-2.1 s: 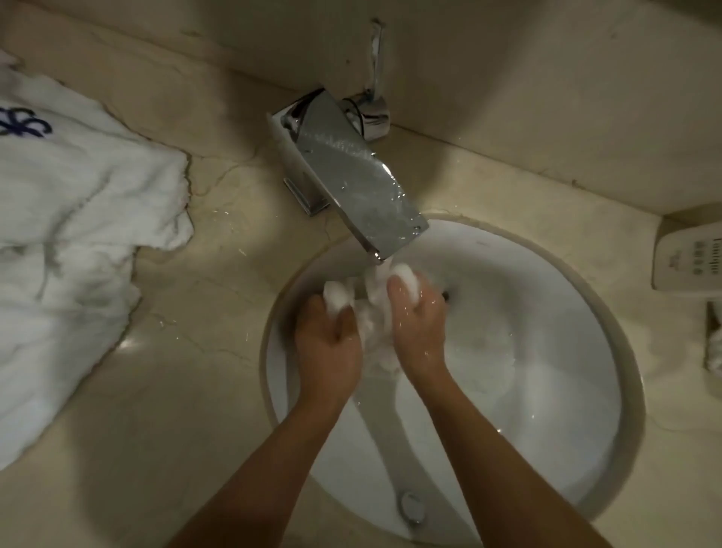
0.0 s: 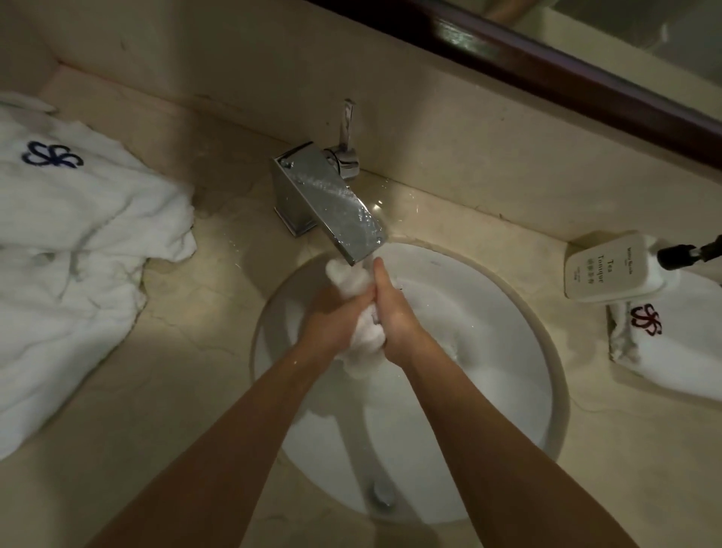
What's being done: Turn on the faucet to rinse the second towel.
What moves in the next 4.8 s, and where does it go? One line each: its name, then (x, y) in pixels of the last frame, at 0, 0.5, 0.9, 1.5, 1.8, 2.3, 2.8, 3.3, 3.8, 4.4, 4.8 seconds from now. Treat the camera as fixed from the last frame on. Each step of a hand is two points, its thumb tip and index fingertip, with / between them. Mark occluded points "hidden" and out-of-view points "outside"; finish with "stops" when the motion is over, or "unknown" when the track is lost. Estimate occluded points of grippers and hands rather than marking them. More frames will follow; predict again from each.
wet white hand towel with red flower logo: (361, 322) (358, 319) (368, 345) (332, 337) (372, 331) (364, 333) (367, 346) (376, 351) (376, 371) (391, 353) (382, 358)
left hand: (371, 285)/(365, 295) (361, 285)/(356, 292) (320, 304)/(349, 312) (319, 280)/(344, 290) (336, 293)/(344, 291) (360, 292)/(363, 299) (338, 307)/(337, 300) (340, 300)/(343, 299) (315, 336)/(315, 318) (330, 314)/(318, 298) (334, 301)/(332, 312)
right hand: (367, 252)/(349, 283) (373, 271)/(362, 287) (419, 321)/(393, 314) (322, 265)/(313, 285) (421, 313)/(394, 302) (369, 298)/(361, 290) (422, 300)/(390, 317) (440, 329)/(403, 336) (452, 353)/(437, 342) (477, 326)/(484, 328) (449, 351)/(444, 335)

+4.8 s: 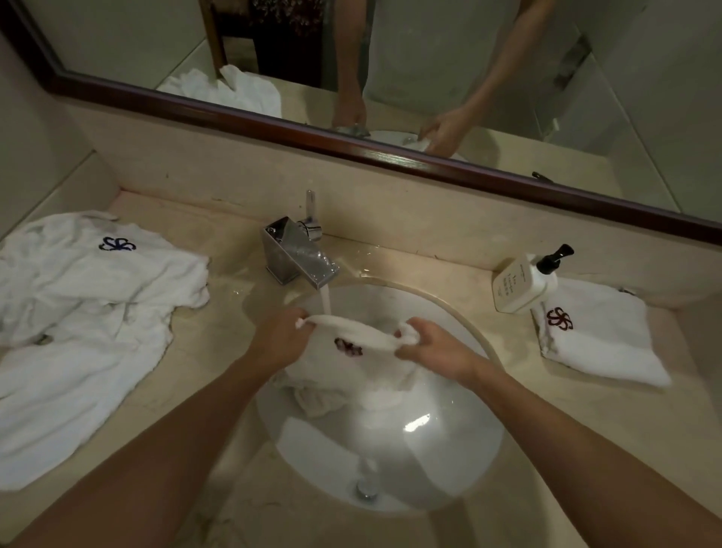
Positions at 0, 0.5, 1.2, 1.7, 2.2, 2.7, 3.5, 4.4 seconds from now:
wet white hand towel with red flower logo: (350, 362) (335, 373) (341, 368) (321, 365) (347, 362) (366, 378) (328, 372) (334, 353)
left hand: (311, 323)/(311, 332) (322, 302)/(329, 308) (338, 384)/(333, 365) (312, 342)/(309, 342) (308, 338)/(297, 355) (336, 370)/(329, 371) (333, 300)/(340, 323) (321, 300)/(332, 320)
right hand: (398, 349)/(394, 339) (327, 295)/(330, 306) (346, 375)/(350, 368) (322, 325)/(328, 339) (402, 333)/(400, 352) (436, 379)/(444, 378) (341, 294)/(337, 309) (335, 313)/(328, 324)

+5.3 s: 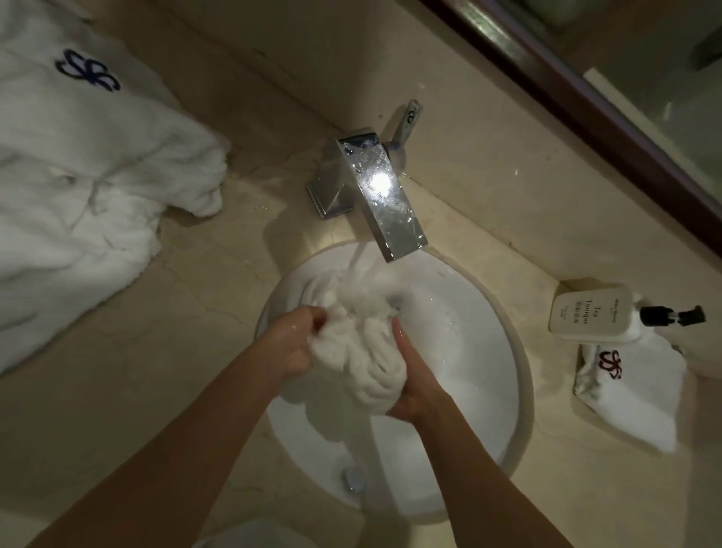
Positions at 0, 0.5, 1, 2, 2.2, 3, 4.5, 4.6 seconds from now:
wet white hand towel with red flower logo: (359, 348) (355, 329) (344, 330) (340, 319) (349, 319) (360, 372) (348, 350) (349, 346)
left hand: (331, 319)/(349, 324) (357, 263)/(365, 278) (343, 259)/(349, 266) (341, 275)/(352, 279) (345, 273)/(352, 287) (378, 339)/(367, 351) (335, 314)/(355, 321) (340, 305)/(358, 315)
right hand: (375, 319)/(342, 343) (378, 258)/(367, 277) (358, 252)/(351, 287) (347, 271)/(336, 283) (367, 256)/(357, 268) (381, 336)/(349, 347) (370, 315)/(342, 324) (361, 290)/(339, 307)

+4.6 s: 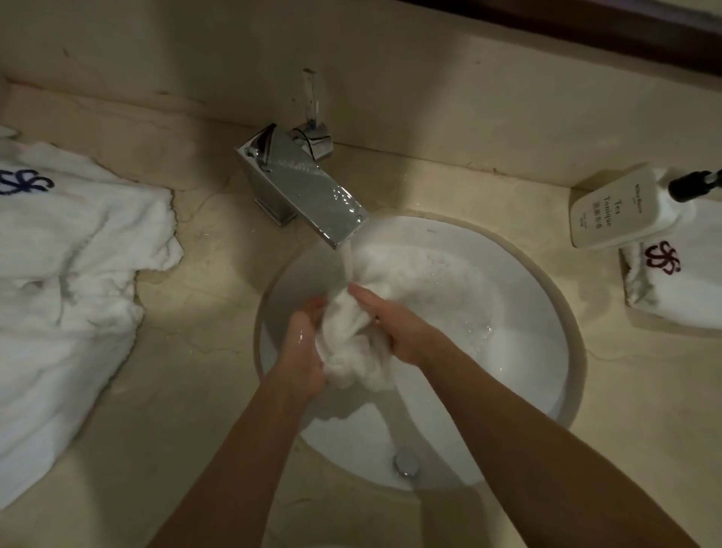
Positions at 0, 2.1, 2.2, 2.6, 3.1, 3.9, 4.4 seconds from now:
wet white hand towel with red flower logo: (354, 339) (387, 301) (389, 302) (409, 311) (426, 342) (455, 320) (410, 338)
right hand: (344, 281)/(337, 302) (409, 269)/(416, 290) (424, 268)/(421, 284) (437, 312)/(435, 314) (425, 296)/(428, 244) (522, 311)/(527, 290) (415, 382)/(442, 354)

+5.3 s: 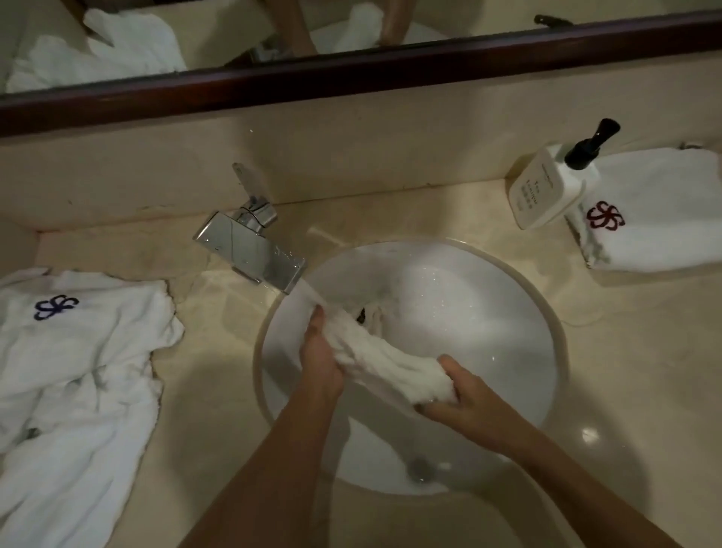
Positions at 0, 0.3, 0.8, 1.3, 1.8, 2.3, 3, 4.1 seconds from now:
wet white hand towel with red flower logo: (381, 362) (352, 367) (334, 340) (333, 344) (334, 338) (340, 307) (372, 357) (419, 378)
left hand: (326, 304)/(349, 318) (331, 331)/(322, 324) (318, 324)/(293, 312) (317, 329)/(306, 318) (314, 332)/(308, 311) (335, 309)/(321, 306) (366, 350)/(364, 352) (397, 399)/(389, 387)
right hand: (408, 407)/(417, 383) (373, 382)/(385, 385) (333, 321)/(353, 311) (336, 301)/(340, 296) (323, 341)/(339, 327) (354, 300)/(351, 295) (361, 414)/(361, 398) (467, 387)/(464, 363)

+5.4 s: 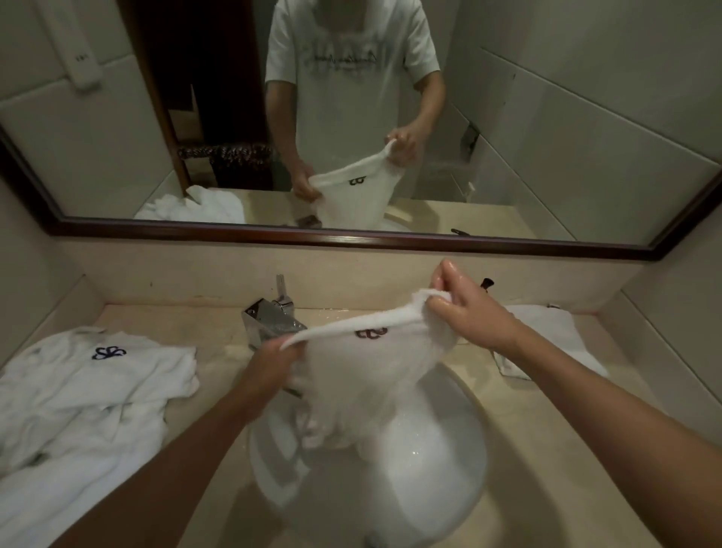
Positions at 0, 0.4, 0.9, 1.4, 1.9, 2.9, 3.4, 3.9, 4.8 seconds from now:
wet white hand towel with red flower logo: (363, 373) (353, 394) (324, 414) (316, 422) (328, 420) (325, 407) (353, 365) (314, 403) (302, 411)
left hand: (301, 344)/(312, 350) (295, 368)/(300, 379) (315, 361)/(324, 373) (299, 374)/(310, 375) (305, 365)/(321, 372) (301, 372)/(317, 365) (368, 386)/(357, 380) (328, 419)/(329, 416) (298, 402)/(290, 373)
right hand: (427, 297)/(430, 294) (392, 346)/(393, 362) (316, 350)/(307, 368) (290, 367)/(295, 377) (310, 358)/(312, 363) (307, 395)/(307, 381) (348, 321)/(344, 326) (317, 418)/(317, 407) (315, 372)/(308, 376)

